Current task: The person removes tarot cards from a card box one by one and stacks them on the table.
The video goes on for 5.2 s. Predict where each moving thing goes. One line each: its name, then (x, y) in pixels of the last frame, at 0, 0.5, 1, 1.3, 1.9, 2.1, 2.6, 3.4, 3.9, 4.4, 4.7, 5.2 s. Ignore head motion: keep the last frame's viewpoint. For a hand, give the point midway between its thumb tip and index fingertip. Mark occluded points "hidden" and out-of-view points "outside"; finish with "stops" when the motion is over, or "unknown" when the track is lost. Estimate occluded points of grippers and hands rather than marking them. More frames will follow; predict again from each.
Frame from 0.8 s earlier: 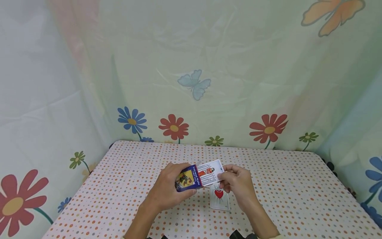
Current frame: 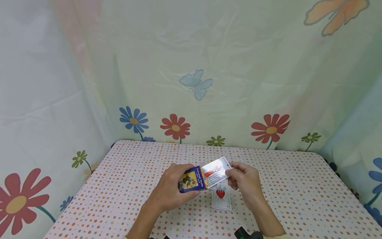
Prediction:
tarot card with red-robed figure: (215, 172) (218, 173) (216, 176) (214, 175) (213, 173) (214, 173) (218, 173) (223, 182) (222, 190) (221, 194) stops
right hand: (236, 168) (236, 163) (231, 162) (228, 163) (226, 164) (227, 164) (232, 164) (236, 172) (234, 180) (232, 183) stops

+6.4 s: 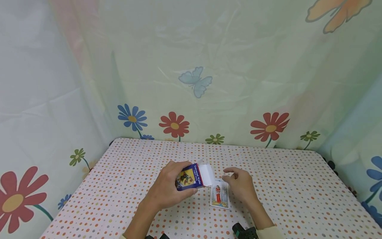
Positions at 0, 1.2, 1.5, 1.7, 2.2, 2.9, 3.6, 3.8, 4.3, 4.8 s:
right hand: (232, 173) (225, 167) (220, 170) (217, 171) (212, 175) (213, 179) (212, 180) (212, 179) (212, 176) (215, 174)

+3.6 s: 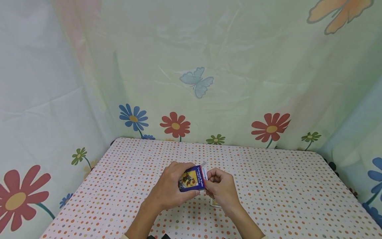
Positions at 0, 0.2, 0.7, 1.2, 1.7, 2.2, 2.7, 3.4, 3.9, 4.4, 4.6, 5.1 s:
tarot card with orange, yellow and blue picture: (205, 174) (204, 173) (204, 174) (207, 174) (208, 173) (211, 171) (214, 170) (218, 174) (216, 175) (213, 172) stops
right hand: (212, 180) (212, 179) (212, 176) (216, 174) (221, 173) (227, 170) (233, 165) (234, 161) (230, 161) (227, 162) stops

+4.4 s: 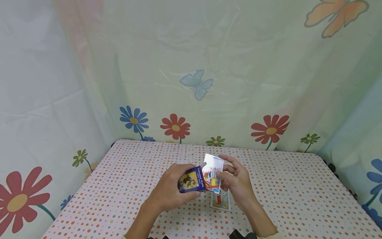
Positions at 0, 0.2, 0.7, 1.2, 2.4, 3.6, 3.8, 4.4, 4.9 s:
tarot card with orange, yellow and blue picture: (213, 173) (212, 173) (212, 172) (215, 172) (223, 182) (220, 192) (221, 193) (219, 196) (219, 196)
right hand: (227, 164) (226, 165) (227, 164) (230, 164) (236, 174) (232, 184) (233, 185) (232, 188) (231, 181)

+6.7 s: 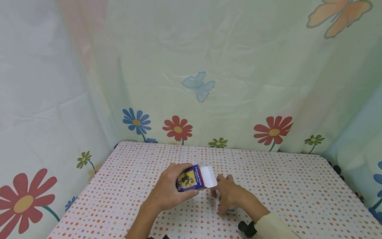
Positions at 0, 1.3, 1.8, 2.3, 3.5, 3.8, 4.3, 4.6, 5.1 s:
right hand: (226, 207) (228, 178) (219, 174) (209, 175) (209, 176) (211, 177) (213, 178) (214, 180) (216, 178)

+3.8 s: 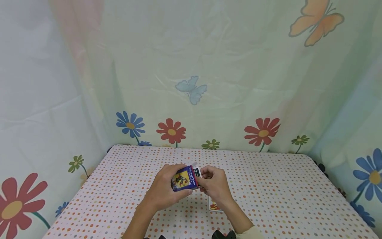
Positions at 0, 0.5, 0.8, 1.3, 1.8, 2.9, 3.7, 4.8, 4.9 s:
dark tarot card with horizontal swords: (197, 173) (199, 174) (200, 174) (201, 174) (202, 176) (212, 174) (214, 185) (218, 194) (219, 196)
right hand: (205, 177) (206, 179) (207, 180) (209, 178) (215, 174) (229, 168) (228, 171) (226, 180) (226, 181)

